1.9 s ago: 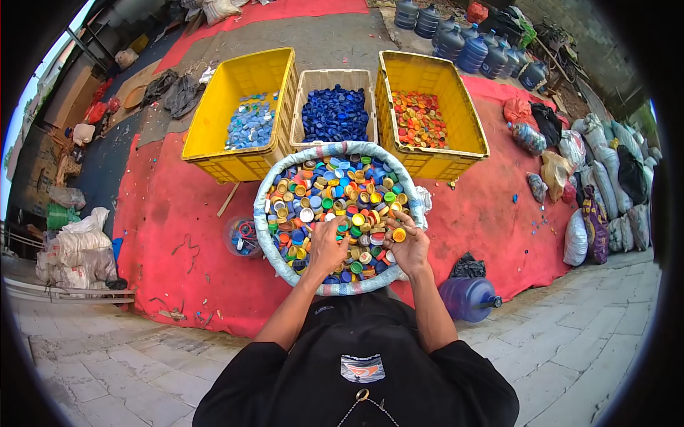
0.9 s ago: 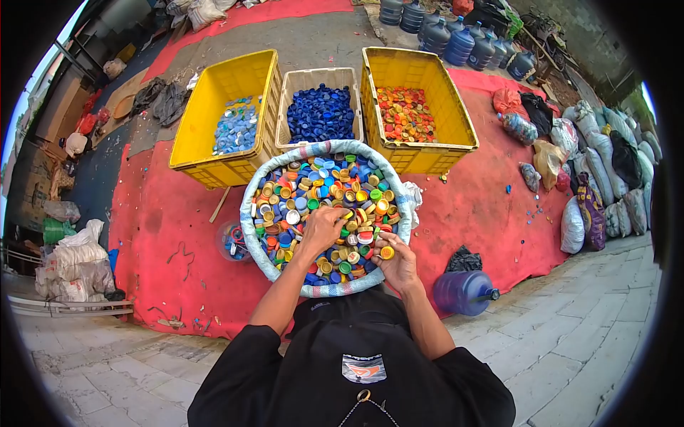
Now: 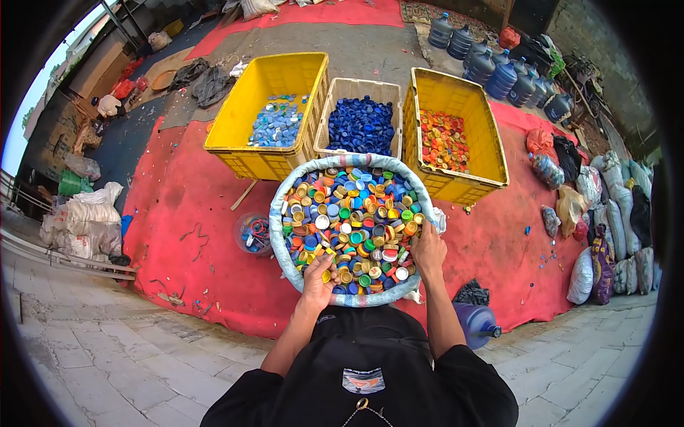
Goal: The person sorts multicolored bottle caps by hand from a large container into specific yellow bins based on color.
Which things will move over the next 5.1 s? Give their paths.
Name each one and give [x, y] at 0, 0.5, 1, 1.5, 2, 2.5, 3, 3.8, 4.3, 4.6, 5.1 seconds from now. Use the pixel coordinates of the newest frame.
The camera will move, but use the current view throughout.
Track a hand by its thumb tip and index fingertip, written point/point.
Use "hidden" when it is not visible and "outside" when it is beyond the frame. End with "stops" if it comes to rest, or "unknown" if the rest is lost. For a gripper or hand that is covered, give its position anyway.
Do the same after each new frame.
yellow bottle caps: [421, 268] [427, 265] [414, 280] [444, 269] [464, 291] [474, 278] [505, 191] hidden hidden hidden hidden
yellow bottle caps: [326, 275] [343, 247] [358, 221] [365, 238] [437, 278] [447, 274] [483, 168] hidden hidden hidden hidden
left hand: [328, 256]/[329, 257] [352, 228]/[348, 219] [359, 226]/[358, 216] [369, 229]/[376, 223] [441, 268]/[447, 268] [447, 260]/[454, 264] [461, 148]/[471, 167] [328, 241]/[338, 246] [333, 260]/[333, 261] [318, 261]/[319, 260] [308, 252]/[300, 244]
right hand: [416, 238]/[425, 222] [430, 250]/[425, 241] [418, 266]/[411, 258] [452, 267]/[446, 255] [469, 282]/[465, 277] [476, 285]/[475, 269] [516, 207]/[509, 183] [428, 248]/[435, 233] [371, 231]/[374, 212] [365, 228]/[367, 209] [386, 228]/[379, 218]

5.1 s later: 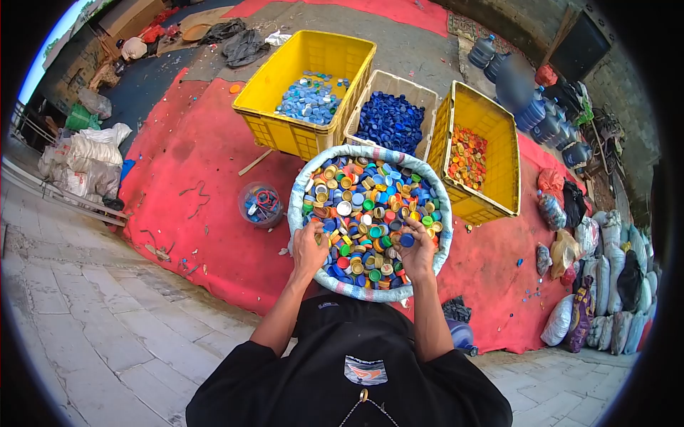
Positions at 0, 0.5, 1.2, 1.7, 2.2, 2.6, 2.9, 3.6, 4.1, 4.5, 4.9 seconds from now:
dark blue bottle caps: [407, 240] [396, 274] hidden hidden [384, 251] [385, 270] [381, 270] [372, 257] [365, 247] [396, 271] [427, 147]
dark blue bottle caps: hidden [332, 224] hidden hidden hidden hidden [322, 216] [293, 261] [335, 253] [362, 259] [403, 122]
left hand: [327, 236]/[321, 226] [332, 231]/[327, 219] [296, 234]/[302, 230] [302, 240]/[298, 238] [323, 226]/[325, 211] [327, 222]/[333, 208] [321, 216]/[322, 206] [285, 250]/[292, 249] [337, 243]/[342, 240] [362, 250]/[366, 249] [377, 116]/[387, 130]
right hand: [413, 230]/[406, 218] [404, 252]/[395, 249] [350, 234]/[356, 225] [341, 223]/[345, 214] [394, 248]/[379, 234] [394, 269]/[381, 253] [377, 254]/[376, 256] [324, 242]/[335, 240] [347, 243]/[357, 243] [407, 264]/[394, 250] [453, 169]/[432, 159]

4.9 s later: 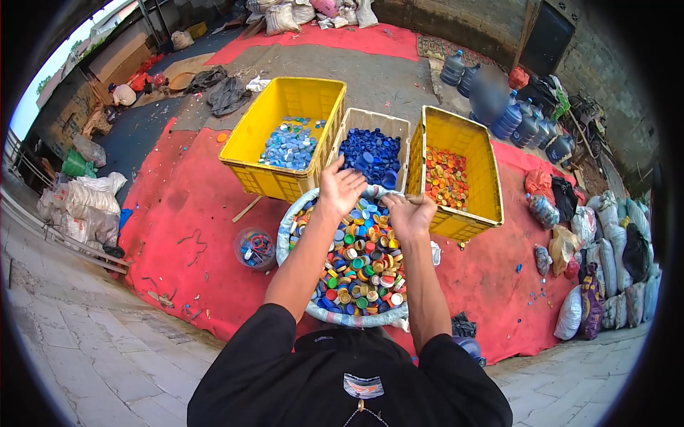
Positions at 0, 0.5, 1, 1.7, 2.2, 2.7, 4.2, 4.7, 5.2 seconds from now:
left hand: [341, 159]/[354, 169] [275, 244]/[285, 256] [291, 293]/[292, 293] [307, 299]/[295, 291] [314, 296]/[301, 282] [310, 294]/[303, 281] [293, 239]/[290, 229] [301, 229]/[303, 218] [287, 248]/[289, 240]
right hand: [414, 195]/[397, 189] [386, 272]/[390, 257] [324, 301]/[317, 284] [316, 290]/[315, 276] [338, 262]/[351, 246] [336, 284]/[338, 267] [364, 276]/[352, 272] [368, 276]/[358, 278] [326, 254]/[329, 243]

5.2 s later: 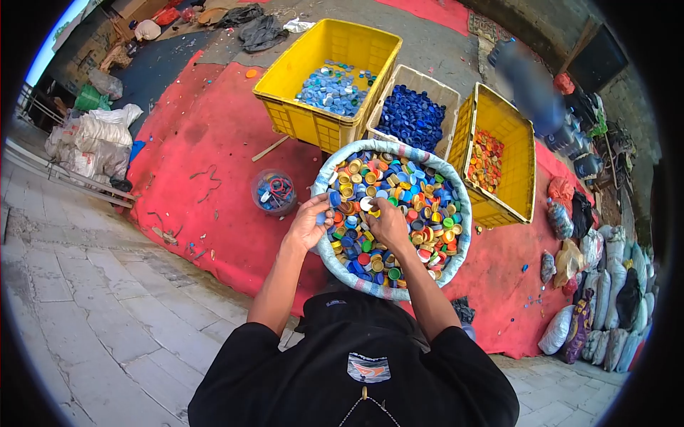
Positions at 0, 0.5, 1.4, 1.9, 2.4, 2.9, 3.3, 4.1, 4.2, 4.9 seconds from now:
light blue bottle caps: hidden hidden hidden [407, 261] [391, 203] [369, 140] [353, 97] hidden hidden hidden
light blue bottle caps: [321, 219] [326, 234] [331, 234] [384, 252] [398, 269] [379, 247] [326, 74] hidden hidden hidden
white bottle cap: [367, 203] [369, 204] [374, 206] [403, 249] [420, 270] [408, 252] [354, 90] hidden hidden hidden
left hand: [329, 203]/[331, 194] [331, 220]/[333, 214] [329, 220]/[335, 221] [386, 235]/[393, 233] [397, 253]/[406, 252] [373, 230]/[384, 231] [300, 76]/[320, 87] [320, 185]/[316, 181] [318, 188]/[315, 184] [358, 196]/[360, 171]
right hand: [369, 216]/[375, 204] [366, 211]/[367, 202] [380, 208]/[385, 193] [422, 235]/[402, 235] [428, 261]/[422, 258] [419, 243]/[407, 239] [390, 103]/[373, 101] [374, 207]/[371, 185] [373, 206]/[369, 183] [426, 250]/[413, 241]

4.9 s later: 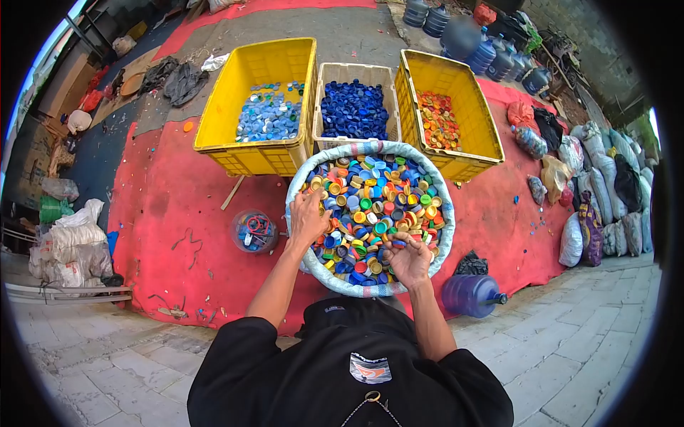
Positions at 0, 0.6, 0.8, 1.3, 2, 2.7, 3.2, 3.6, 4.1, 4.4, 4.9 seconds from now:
blue bottle cap: [399, 244] [400, 263] [399, 261] [395, 256] hidden hidden hidden hidden hidden hidden [370, 234]
orange bottle cap: hidden hidden hidden [321, 200] [381, 243] [382, 238] [382, 238] [378, 238] [374, 234] [370, 235] hidden
left hand: [330, 213]/[322, 189] [333, 212]/[332, 188] [329, 211]/[328, 188] [333, 203]/[327, 195] [378, 246]/[382, 229] [373, 236]/[385, 229] [375, 236]/[383, 219] [367, 236]/[376, 226] [370, 227]/[377, 221] [365, 223]/[372, 226] [363, 222]/[373, 226]
right hand: [414, 238]/[398, 235] [403, 264]/[400, 247] [396, 266]/[393, 245] [387, 263]/[384, 244] [383, 247]/[383, 234] [375, 246]/[385, 232] [373, 246]/[383, 234] [372, 248]/[385, 234] [371, 253]/[384, 239] [369, 249]/[379, 232] [371, 242]/[381, 235]

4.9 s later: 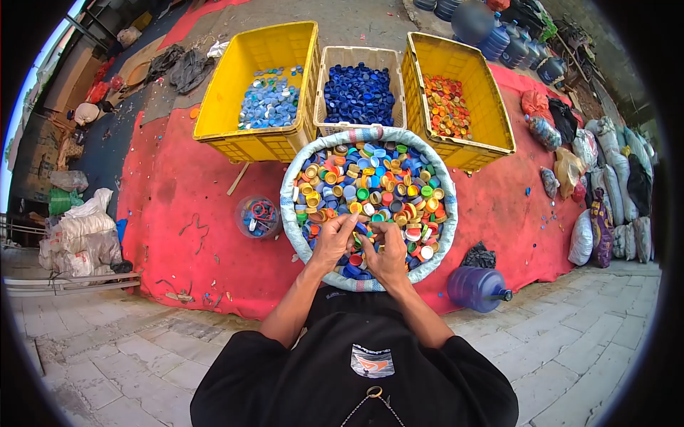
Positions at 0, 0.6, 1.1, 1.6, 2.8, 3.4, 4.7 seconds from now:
dark blue bottle cap: hidden hidden hidden hidden [357, 149] [350, 171] [360, 248]
left hand: [354, 215]/[365, 220] [359, 219]/[369, 217] [364, 222]/[366, 216] [373, 240]/[372, 215] [366, 153]/[353, 142] [371, 171]/[366, 160] [360, 221]/[371, 227]
right hand: [361, 238]/[372, 230] [368, 238]/[379, 229] [373, 226]/[384, 229] [379, 226]/[388, 231] [381, 241]/[386, 235] [387, 224]/[392, 213] [369, 242]/[380, 223]

